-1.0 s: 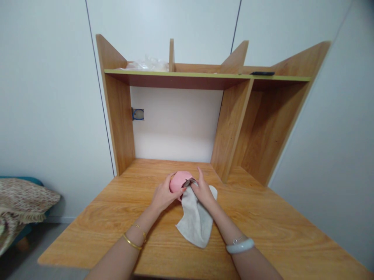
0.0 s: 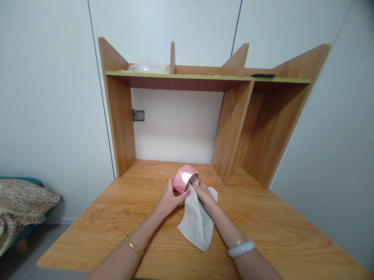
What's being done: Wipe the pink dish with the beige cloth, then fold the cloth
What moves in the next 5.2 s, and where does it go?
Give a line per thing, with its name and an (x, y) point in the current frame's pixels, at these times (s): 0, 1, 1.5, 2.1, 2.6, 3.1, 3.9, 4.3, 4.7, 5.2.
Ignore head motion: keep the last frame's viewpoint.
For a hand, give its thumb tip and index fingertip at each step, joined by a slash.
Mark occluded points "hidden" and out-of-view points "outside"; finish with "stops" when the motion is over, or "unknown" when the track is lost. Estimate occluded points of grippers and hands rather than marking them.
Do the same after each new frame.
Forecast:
left hand: (188, 193)/(180, 181) (189, 196)/(181, 178) (180, 184)/(173, 171) (188, 191)/(179, 184) (188, 195)/(180, 188) (186, 194)/(176, 172) (186, 188)/(178, 173) (187, 192)/(180, 183) stops
right hand: (188, 182)/(190, 176) (196, 181)/(205, 166) (194, 179)/(203, 167) (187, 181)/(192, 172) (185, 184)/(187, 177) (194, 181)/(204, 165) unknown

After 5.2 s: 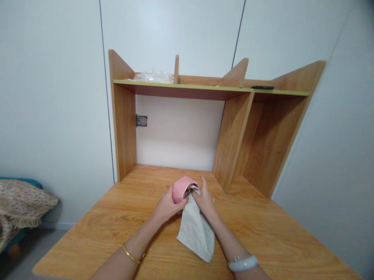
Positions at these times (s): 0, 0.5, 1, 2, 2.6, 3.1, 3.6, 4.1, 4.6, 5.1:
pink ceramic dish: (183, 188) (183, 188) (183, 188) (184, 188) (186, 189) (184, 187) (186, 184) (183, 189) (177, 195) (178, 198)
beige cloth: (196, 229) (196, 230) (196, 230) (196, 229) (199, 228) (199, 227) (198, 228) (198, 223) (196, 219) (198, 215)
left hand: (187, 200)/(181, 191) (186, 199)/(180, 189) (186, 199)/(179, 189) (187, 200)/(180, 190) (190, 204)/(181, 189) (186, 197)/(176, 179) (188, 197)/(182, 189) (185, 196)/(180, 192) (175, 189)/(177, 196) (172, 188)/(174, 199)
right hand: (194, 191)/(201, 175) (194, 191)/(201, 175) (194, 192)/(200, 176) (193, 192)/(200, 177) (195, 189)/(206, 175) (195, 187)/(205, 171) (190, 188)/(199, 176) (197, 187)/(205, 171) (198, 185)/(204, 172) (201, 183)/(200, 184)

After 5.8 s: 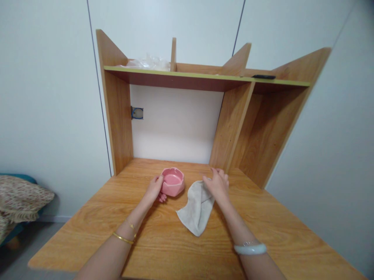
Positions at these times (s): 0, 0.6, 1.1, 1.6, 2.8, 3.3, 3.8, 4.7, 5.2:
pink ceramic dish: (172, 181) (184, 182) (228, 185) (204, 188) (211, 183) stops
beige cloth: (197, 208) (195, 210) (195, 210) (185, 209) (177, 208) (178, 208) (180, 197) (177, 153) (177, 165)
left hand: (163, 176)/(166, 182) (166, 173)/(177, 181) (183, 192)/(180, 195) (179, 194)/(176, 196) (171, 196)/(171, 198) (176, 196)/(171, 202) unknown
right hand: (203, 177)/(208, 170) (196, 180)/(196, 175) (237, 186)/(238, 186) (211, 187)/(211, 187) (218, 179)/(217, 182) (192, 185)/(195, 180) (193, 161)/(192, 162) (205, 133)/(205, 134) (209, 150)/(211, 152)

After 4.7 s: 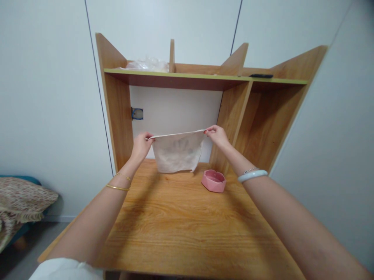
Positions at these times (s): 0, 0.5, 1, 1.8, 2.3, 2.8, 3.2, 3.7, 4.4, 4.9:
beige cloth: (178, 152) (177, 164) (177, 201) (178, 207) (178, 200) (179, 200) (178, 197) (179, 200) (175, 192) (173, 157)
left hand: (154, 139)/(155, 139) (149, 149)/(151, 149) (138, 204)/(137, 213) (144, 198)/(142, 200) (148, 187)/(151, 184) (151, 228)/(156, 217) (144, 210)/(150, 208) (143, 202)/(148, 200) (144, 187)/(148, 185) (145, 155)/(148, 153)
right hand: (205, 133)/(205, 133) (209, 149)/(211, 151) (228, 202)/(231, 208) (210, 191)/(213, 195) (206, 180)/(204, 182) unknown

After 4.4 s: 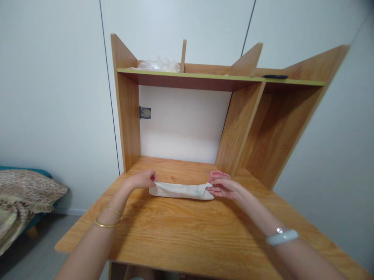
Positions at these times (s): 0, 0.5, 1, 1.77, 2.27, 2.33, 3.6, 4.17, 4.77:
beige cloth: (182, 191) (180, 156) (179, 167) (185, 198) (184, 199) (183, 198) (166, 198) (169, 198) (271, 189)
left hand: (152, 184)/(155, 183) (153, 153)/(156, 152) (155, 156)/(158, 154) (158, 177)/(161, 171) (157, 184)/(159, 181) (157, 183)/(159, 180) (147, 178)/(149, 182) (149, 179)/(150, 182) (150, 181)/(152, 183)
right hand: (209, 184)/(210, 178) (203, 157)/(203, 150) unknown

